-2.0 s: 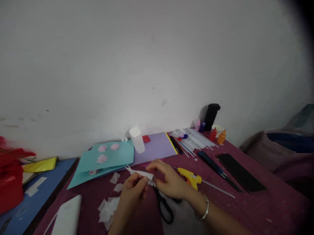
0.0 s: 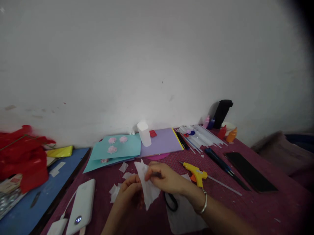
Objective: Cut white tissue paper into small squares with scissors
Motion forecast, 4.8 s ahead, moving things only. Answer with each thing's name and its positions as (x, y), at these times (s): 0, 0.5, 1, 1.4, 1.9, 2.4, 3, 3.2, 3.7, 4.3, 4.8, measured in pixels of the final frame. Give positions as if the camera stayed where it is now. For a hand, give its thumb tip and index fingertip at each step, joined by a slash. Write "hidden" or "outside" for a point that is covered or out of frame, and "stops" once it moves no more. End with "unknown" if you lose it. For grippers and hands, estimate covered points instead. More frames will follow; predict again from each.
white tissue sheet: (147, 185) (152, 156) (153, 156) (154, 154) (154, 154) (154, 155) (159, 165) (156, 167) (155, 168) (158, 163) (161, 166)
left hand: (144, 184)/(141, 190) (153, 167)/(151, 166) (156, 170)/(154, 174) (155, 168)/(156, 171) (156, 170)/(157, 174) (157, 170)/(156, 175) (140, 156)/(146, 162) (147, 159)/(148, 166) (151, 163)/(148, 168) (157, 165)/(156, 167) (157, 168)/(155, 159)
right hand: (155, 178)/(148, 182) (155, 164)/(151, 162) (153, 166)/(155, 164) (157, 166)/(158, 166) (157, 166)/(158, 166) (156, 170)/(157, 168) (160, 159)/(165, 159) (159, 167)/(161, 167) (160, 162)/(164, 161) (155, 162)/(156, 156) (162, 155)/(163, 157)

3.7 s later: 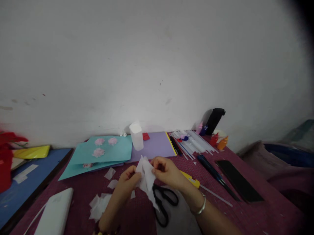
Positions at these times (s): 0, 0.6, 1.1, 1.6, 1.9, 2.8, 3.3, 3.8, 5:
black scissors: (161, 198) (161, 198) (161, 198) (161, 198) (161, 198) (161, 198) (161, 198) (161, 198) (155, 194)
white tissue sheet: (146, 178) (149, 172) (153, 174) (149, 191) (149, 183) (150, 179) (130, 193) (106, 211) (112, 231)
white tissue sheet with a jagged edge: hidden hidden hidden hidden hidden hidden (166, 154) (153, 154) (149, 164)
left hand: (142, 172)/(138, 177) (149, 175)/(148, 177) (149, 178)/(146, 167) (144, 171)/(144, 183) (140, 166)/(141, 177) (145, 168)/(145, 175) unknown
right hand: (152, 171)/(157, 170) (147, 170)/(148, 164) (155, 162)/(156, 164) (148, 175)/(153, 179) (152, 165)/(155, 171) (153, 163)/(156, 169) (174, 143)/(173, 145) (141, 172)/(141, 155) (161, 213)/(157, 196)

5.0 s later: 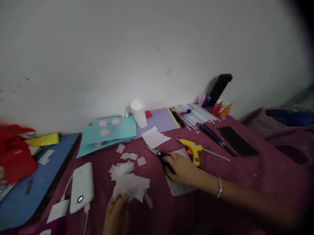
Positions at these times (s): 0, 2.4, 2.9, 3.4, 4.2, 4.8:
black scissors: (163, 159) (160, 175) (162, 176) (183, 189) (180, 180) (180, 185)
white tissue sheet: (132, 187) hidden hidden (136, 190) (129, 193) (127, 195)
right hand: (170, 172)/(165, 161) (170, 189)/(152, 183) (170, 195)/(154, 184) (200, 206)/(178, 193) (192, 198)/(175, 189) (194, 188)/(177, 192)

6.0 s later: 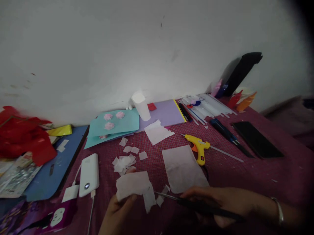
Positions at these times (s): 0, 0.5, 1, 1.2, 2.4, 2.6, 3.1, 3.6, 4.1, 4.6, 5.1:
black scissors: (194, 205) (184, 202) (183, 199) (184, 199) (179, 198) (178, 198) (174, 198) (173, 198) (172, 189) (177, 194) (172, 185)
white tissue sheet: (135, 187) (146, 195) (147, 192) (147, 192) (150, 193) (151, 195) (149, 195) (148, 194) (156, 226) (146, 204) (146, 204)
narrow white tissue strip: hidden hidden hidden hidden hidden hidden hidden hidden (141, 177) (143, 185) (130, 185)
left hand: (136, 193)/(136, 189) (147, 200)/(143, 202) (148, 194)/(147, 202) (151, 195)/(149, 202) (159, 200)/(161, 193) (158, 201)/(159, 195) (158, 197)/(162, 199) (158, 198)/(162, 192) (155, 228)/(156, 217) (152, 197)/(156, 180) (132, 187)/(136, 178)
right hand: outside/(181, 202) (209, 233)/(174, 198) (206, 232)/(174, 195) (207, 230)/(175, 195) (200, 223)/(172, 194) (197, 222)/(170, 193) (194, 224)/(167, 194) (195, 227)/(168, 196) (180, 196)/(171, 197) (194, 202)/(177, 203) (183, 202)/(167, 189)

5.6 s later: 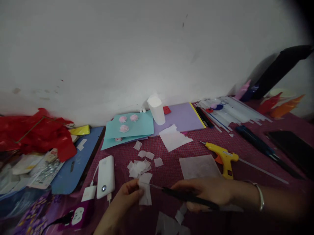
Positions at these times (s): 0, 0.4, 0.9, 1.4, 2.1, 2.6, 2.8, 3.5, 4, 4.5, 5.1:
black scissors: (179, 195) (172, 187) (170, 184) (169, 180) (165, 176) (166, 179) (162, 180) (164, 180) (161, 178) (160, 177) (158, 173)
narrow white tissue strip: (145, 189) (143, 185) (144, 178) (144, 177) (141, 172) (134, 166) (139, 168) (136, 168) (137, 170) (137, 169) hidden
left hand: (146, 191)/(148, 189) (143, 188)/(145, 186) (145, 178)/(145, 181) (145, 180)/(145, 181) (143, 179)/(143, 177) (135, 171)/(134, 168) (139, 175)/(139, 167) (134, 168)/(134, 171) (139, 170)/(138, 176) (138, 167)/(138, 173) (136, 169)/(132, 155)
right hand: (187, 214)/(172, 197) (180, 200)/(166, 189) (176, 197)/(165, 185) (174, 191)/(166, 184) (167, 184)/(163, 181) (169, 190)/(162, 184) (167, 191)/(159, 184) (168, 185)/(164, 186) (162, 188)/(157, 182) (160, 185)/(156, 181) (164, 172)/(157, 182)

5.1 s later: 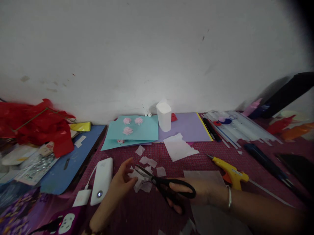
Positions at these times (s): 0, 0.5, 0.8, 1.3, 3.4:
black scissors: (164, 185) (193, 193) (226, 226) (227, 221) hidden
left hand: (138, 177)/(135, 161) (149, 197)/(150, 194) outside/(187, 223) outside (172, 143)/(173, 141)
right hand: (171, 185)/(160, 195) (213, 204)/(192, 207) outside/(220, 233) outside unknown

